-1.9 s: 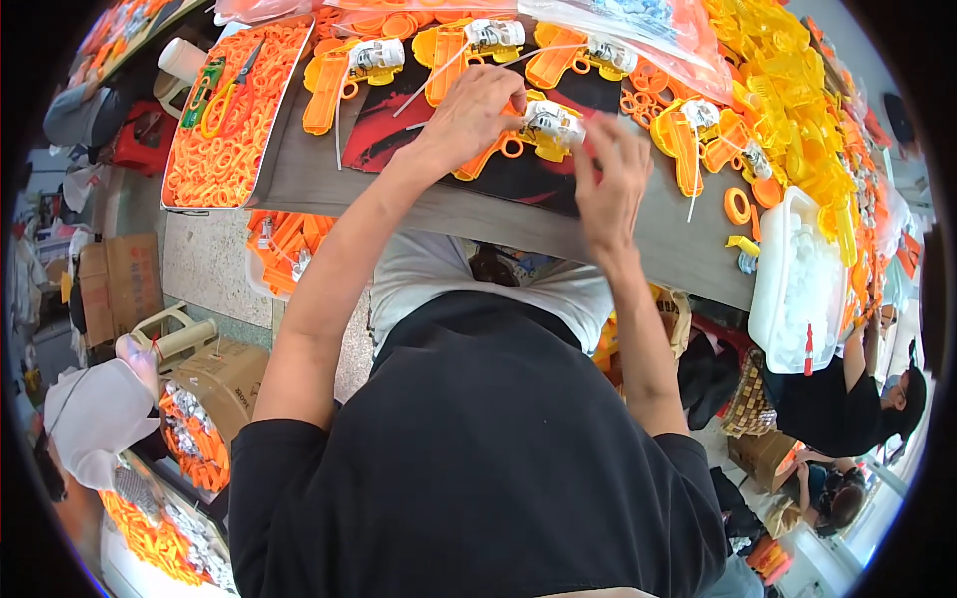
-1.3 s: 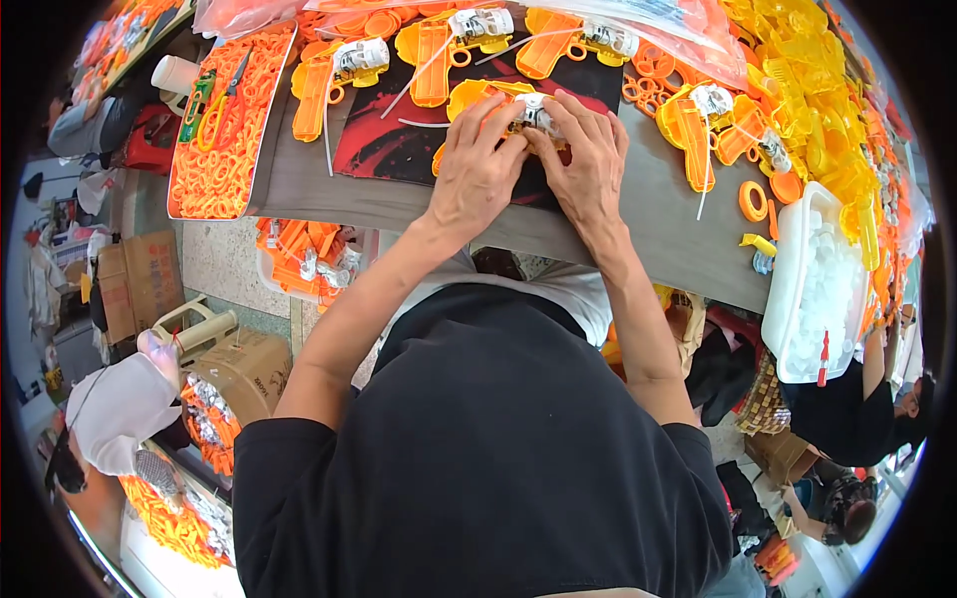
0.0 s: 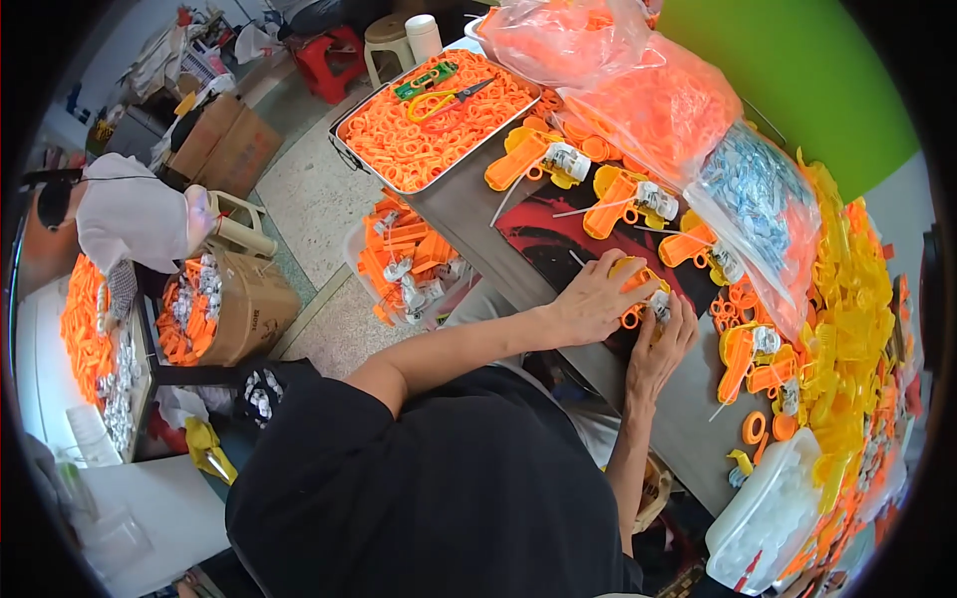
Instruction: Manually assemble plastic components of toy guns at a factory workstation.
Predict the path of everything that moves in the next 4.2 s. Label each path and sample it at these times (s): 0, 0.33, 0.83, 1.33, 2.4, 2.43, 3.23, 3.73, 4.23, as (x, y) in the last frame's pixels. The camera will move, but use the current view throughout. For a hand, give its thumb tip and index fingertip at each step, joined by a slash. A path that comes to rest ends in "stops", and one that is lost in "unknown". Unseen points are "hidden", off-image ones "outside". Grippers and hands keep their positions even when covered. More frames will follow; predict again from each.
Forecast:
yellow and orange toy gun assembly: (640, 292) (634, 296) (467, 85) (479, 90) stops
left hand: (620, 320)/(658, 280) (601, 306)/(641, 274) (447, 109)/(460, 70) (556, 220)/(572, 203) (581, 310)/(598, 294) (581, 310)/(598, 294) (582, 311)/(599, 296) (584, 309)/(602, 294) (584, 318)/(603, 301)
right hand: (652, 313)/(674, 294) (661, 315)/(682, 297) (656, 310)/(676, 298) (728, 334)/(743, 323) (882, 394)/(874, 392) (882, 393)/(874, 391) (871, 390)/(877, 384) (870, 386)/(876, 383) (872, 340)/(885, 334)

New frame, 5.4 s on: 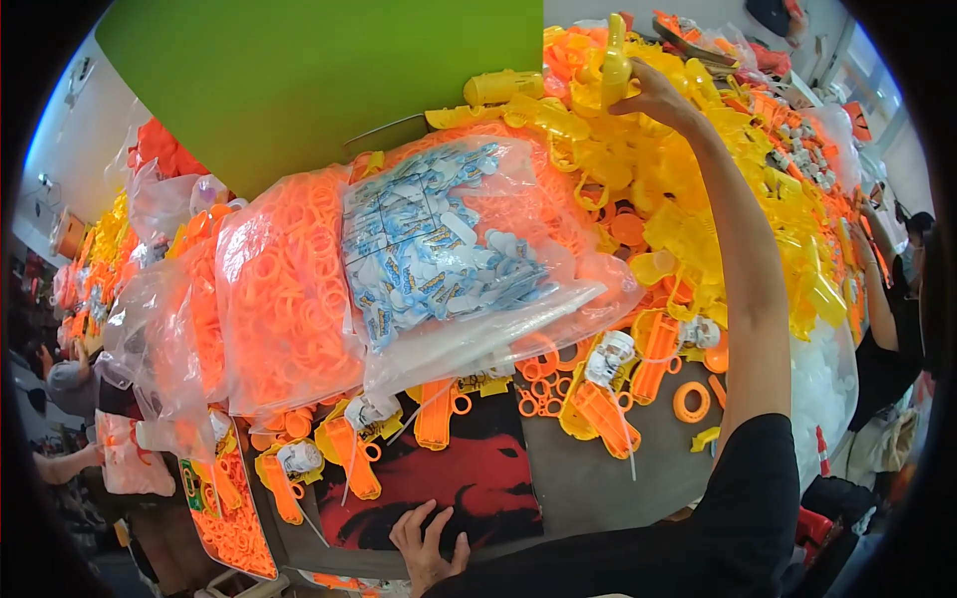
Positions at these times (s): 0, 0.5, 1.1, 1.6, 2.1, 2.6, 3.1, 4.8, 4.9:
yellow toy gun shell: (615, 67) (643, 268) (432, 494) (420, 482) (429, 475) (413, 476) (417, 474) (418, 481) (418, 484)
white mechanism with tube: hidden hidden hidden hidden hidden hidden (346, 552) (516, 512) (498, 498)
left hand: (462, 539)/(448, 514) (455, 523)/(437, 503) (402, 520)/(397, 501) (388, 467)/(360, 455) (377, 459)/(366, 445) (356, 573)/(341, 571) (354, 567)/(334, 561) (398, 475)/(381, 456) (406, 484)/(387, 464)
right hand: (621, 110)/(610, 68) (667, 299)/(607, 236) (509, 462)/(487, 455) (446, 497)/(431, 473) (458, 488)/(437, 463) (448, 484)/(434, 463) (450, 482)/(438, 465) (481, 501)/(478, 491) (462, 490)/(461, 483)

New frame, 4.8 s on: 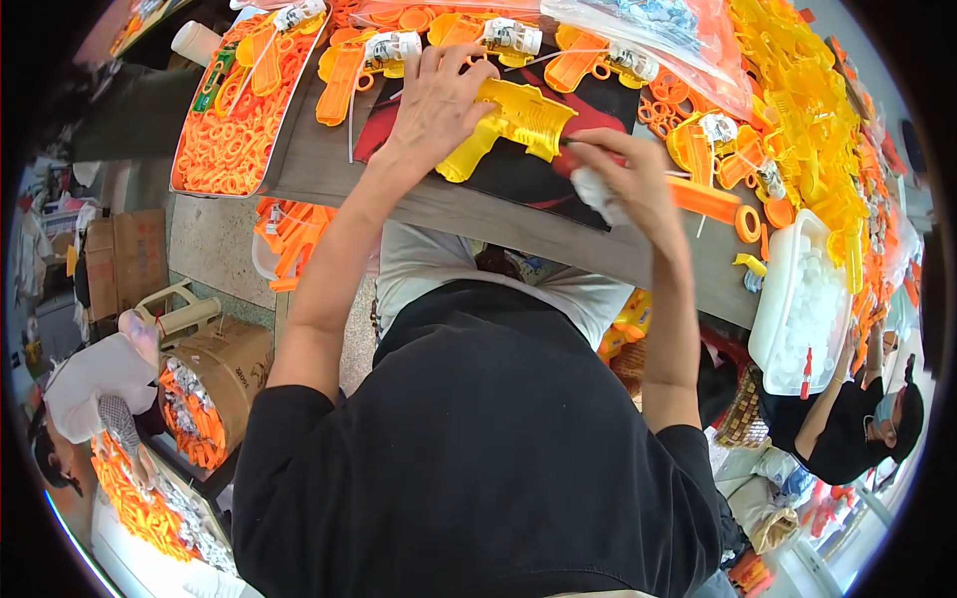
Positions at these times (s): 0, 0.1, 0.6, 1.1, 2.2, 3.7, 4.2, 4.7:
yellow toy gun shell: (508, 120) (513, 117) (527, 113) (501, 129) (514, 118) (506, 123) (508, 128) (504, 135)
white mechanism with tube: (598, 191) (571, 183) (564, 175) (557, 185) (562, 132) (532, 184) stops
orange grip piece: (700, 199) (656, 179) (656, 179) (656, 179) (655, 114) (502, 154) (493, 150) (470, 155)
left hand: (490, 106)/(493, 73) (499, 113)/(498, 80) (507, 109)/(521, 85) (501, 128)/(497, 97) (543, 130)/(530, 99) (510, 165)/(500, 138) (503, 171)/(498, 143) (495, 167)/(494, 142)
right hand: (586, 148)/(578, 146) (553, 145)/(550, 144) (548, 139)/(557, 138) (530, 146)/(551, 151) (656, 114)/(667, 82) (545, 132)/(542, 114) (541, 127)/(539, 115) (550, 151)/(539, 129)

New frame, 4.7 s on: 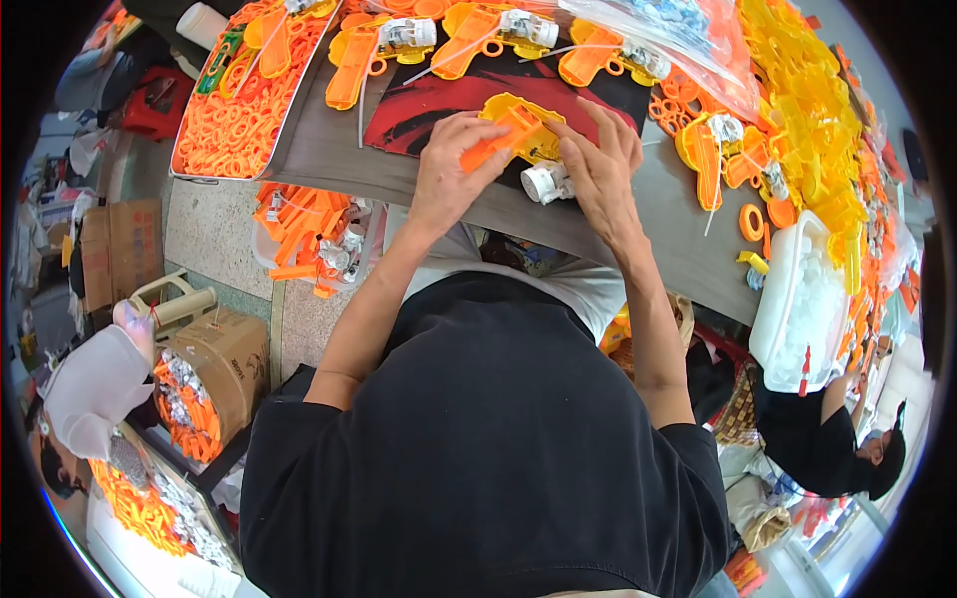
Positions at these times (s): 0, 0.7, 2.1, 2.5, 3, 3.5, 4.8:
yellow toy gun shell: (516, 126) (518, 125) (542, 139) (550, 130) (549, 131) (548, 134) (548, 120)
white mechanism with tube: (546, 182) (546, 182) (612, 136) (593, 116) (587, 115) (589, 117) (620, 107)
orange grip piece: (498, 139) (508, 141) (503, 169) (511, 166) (507, 169) (511, 169) (506, 145)
left hand: (506, 157)/(506, 132) (507, 150)/(508, 136) (572, 136)/(610, 97) (543, 129)/(572, 92) (541, 127)/(570, 89) (552, 123)/(569, 84) (554, 108)/(583, 83)
right hand: (562, 143)/(551, 121) (566, 144)/(566, 123) (627, 114)/(606, 146) (601, 154)/(602, 131) (597, 179)/(597, 179) (565, 126)/(575, 122) (570, 147)/(607, 86)

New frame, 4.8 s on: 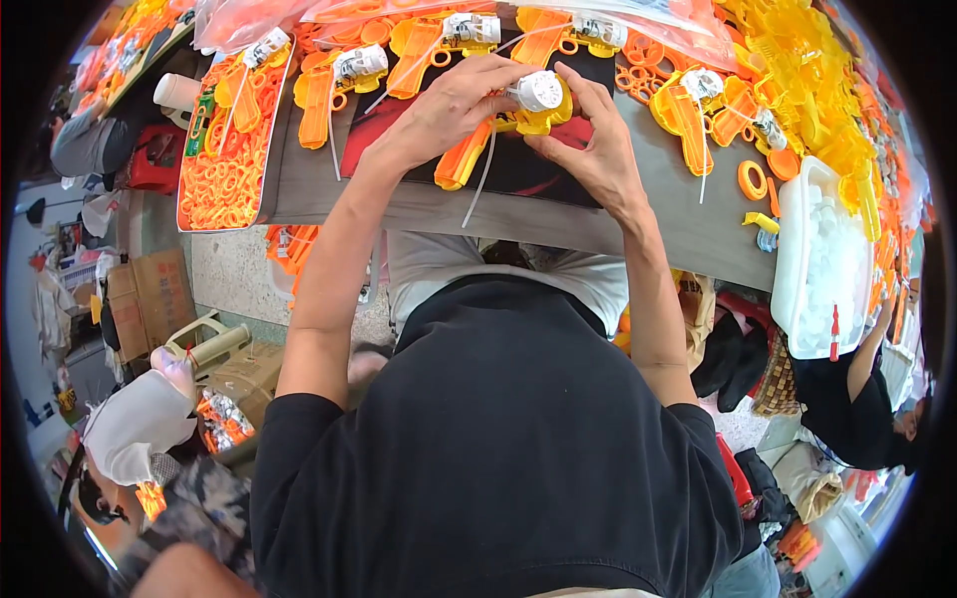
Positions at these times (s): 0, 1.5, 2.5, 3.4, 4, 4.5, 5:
yellow toy gun shell: (505, 117) (499, 105) (505, 112) (499, 100) (488, 100) (490, 108) (614, 189)
white mechanism with tube: (535, 93) (532, 97) (538, 95) (526, 96) (517, 93) (522, 104) (648, 186)
orange grip piece: (465, 152) (472, 124) (491, 153) (484, 117) (474, 123) (465, 130) (587, 206)
orange ring trigger: hidden (559, 149) (508, 129) hidden hidden (488, 133) (610, 211)
left hand: (509, 103)/(532, 71) (496, 126)/(483, 104) (506, 114)/(492, 100) (507, 104)/(500, 91) (504, 121)/(515, 96) (497, 137)/(514, 95) (601, 221)/(636, 177)
right hand: (534, 139)/(558, 67) (565, 160)/(574, 158) (520, 150)/(513, 129) (537, 118)/(529, 87) (524, 119)/(525, 90) (526, 127)/(546, 85) (676, 141)/(707, 113)

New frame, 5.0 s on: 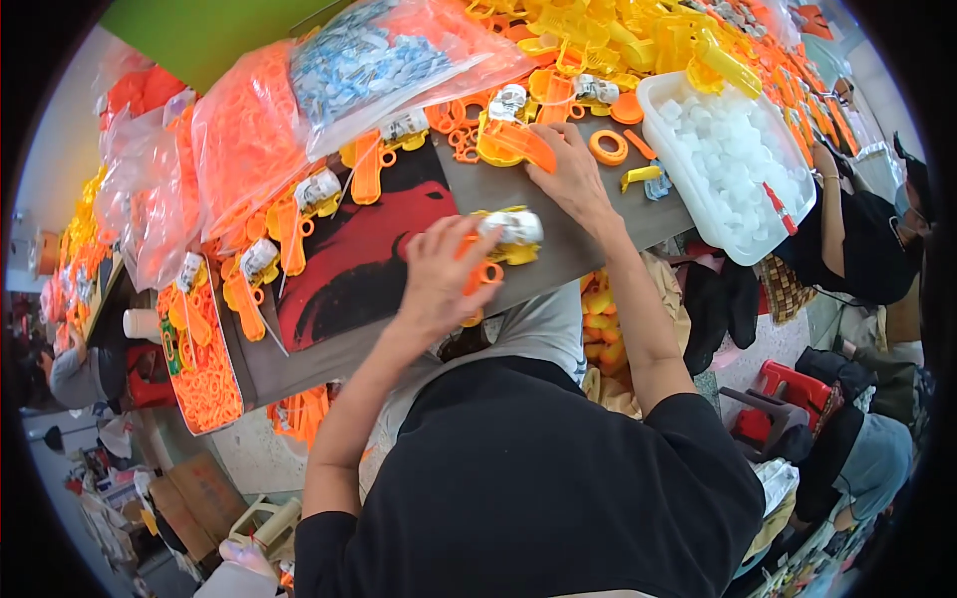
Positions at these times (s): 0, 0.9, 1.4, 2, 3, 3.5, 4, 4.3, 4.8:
yellow toy gun shell: (486, 251) (561, 166) stops
white mechanism with tube: (511, 229) (586, 140) stops
orange grip piece: (471, 280) (564, 189) stops
orange ring trigger: (490, 272) (583, 177) (583, 177) (583, 177) (583, 177) hidden hidden hidden hidden
yellow and orange toy gun assembly: (510, 132) (479, 139) stops
yellow toy gun shell: hidden hidden hidden outside (334, 278) (332, 253) (337, 249) stops
white mechanism with dangling orange grip: hidden hidden hidden hidden hidden hidden (291, 412) (292, 407) (270, 433)
left hand: (495, 282)/(497, 229) (457, 214)/(445, 158) (454, 222)/(436, 165) (476, 226)/(456, 175) (378, 322)/(349, 299) (365, 358)/(349, 350) (292, 429)/(290, 430) (295, 408)/(293, 416) (274, 437)/(273, 444)
right hand: (523, 168)/(533, 125) (609, 4)/(622, 3) outside outside (371, 231)/(366, 215) (373, 231)/(359, 215) (387, 224)/(370, 212) (391, 228)/(375, 220) (388, 229)/(376, 224)

